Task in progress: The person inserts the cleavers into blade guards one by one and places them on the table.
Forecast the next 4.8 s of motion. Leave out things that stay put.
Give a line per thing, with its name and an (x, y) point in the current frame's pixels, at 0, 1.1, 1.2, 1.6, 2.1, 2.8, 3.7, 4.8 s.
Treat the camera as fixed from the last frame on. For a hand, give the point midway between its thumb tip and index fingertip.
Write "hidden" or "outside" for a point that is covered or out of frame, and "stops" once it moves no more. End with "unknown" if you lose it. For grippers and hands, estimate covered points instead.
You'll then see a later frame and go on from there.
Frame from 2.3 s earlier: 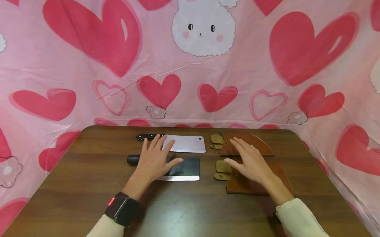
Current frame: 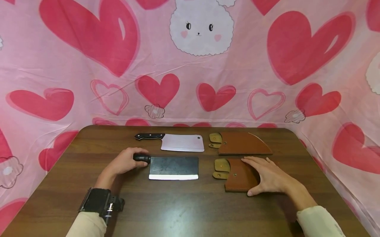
dark-bladed cleaver with ribbed black handle: (167, 167) (168, 167) (169, 166) (172, 164) (174, 161) (176, 160) stops
rectangular brown leather blade guard: (254, 175) (252, 172) (252, 172) (249, 171) (245, 168) (244, 166) (240, 165) (239, 166)
left hand: (147, 160) (148, 159) (148, 159) (150, 158) (152, 156) (154, 153) (157, 150) (156, 149)
right hand: (245, 177) (244, 173) (243, 172) (241, 172) (237, 169) (235, 168) (231, 166) (229, 167)

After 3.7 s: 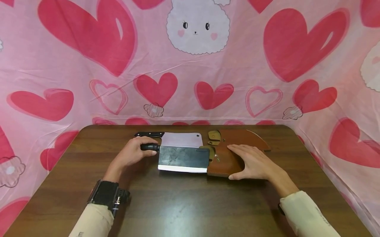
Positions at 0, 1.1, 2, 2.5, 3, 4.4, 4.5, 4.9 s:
rectangular brown leather blade guard: (238, 162) (237, 163) (237, 161) (237, 161) (236, 161) (229, 160) (229, 160) (226, 160)
right hand: (229, 162) (227, 164) (228, 163) (228, 163) (227, 162) (221, 161) (221, 161) (218, 161)

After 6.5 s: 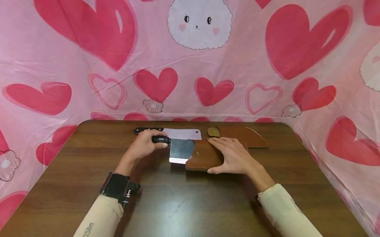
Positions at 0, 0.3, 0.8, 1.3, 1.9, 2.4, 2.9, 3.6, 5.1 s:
rectangular brown leather blade guard: (216, 155) (214, 156) (213, 157) (211, 157) (210, 156) (209, 156) (207, 156) (207, 158) (206, 162)
left hand: (167, 142) (168, 143) (171, 144) (174, 144) (175, 143) (177, 144) (179, 145) (180, 146) (179, 150)

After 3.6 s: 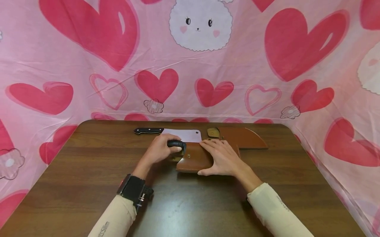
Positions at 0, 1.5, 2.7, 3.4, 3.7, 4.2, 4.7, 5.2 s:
left hand: (181, 146) (180, 150) (161, 126) (152, 130) (151, 130) (151, 131) (150, 132) (148, 128)
right hand: (198, 159) (196, 163) (216, 142) (227, 138) (228, 137) stops

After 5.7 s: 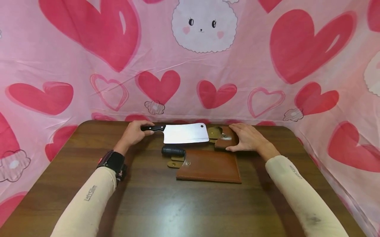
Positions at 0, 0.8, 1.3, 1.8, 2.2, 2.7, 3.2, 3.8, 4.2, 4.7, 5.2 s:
silver cleaver with riveted black handle: (179, 133) (184, 135) (185, 135) (186, 136) (187, 135) (188, 136) stops
curved brown leather blade guard: (237, 138) (231, 138) (229, 138) (226, 138) (224, 139) (222, 140) (219, 140) (216, 141) (213, 141) stops
left hand: (152, 129) (158, 129) (159, 129) (160, 129) (162, 129) (165, 130) (166, 130) (170, 131) (172, 131) (175, 132) (175, 131)
right hand: (229, 138) (222, 139) (220, 138) (216, 138) (214, 138) (212, 139) (209, 139) (206, 140) (204, 141) unknown

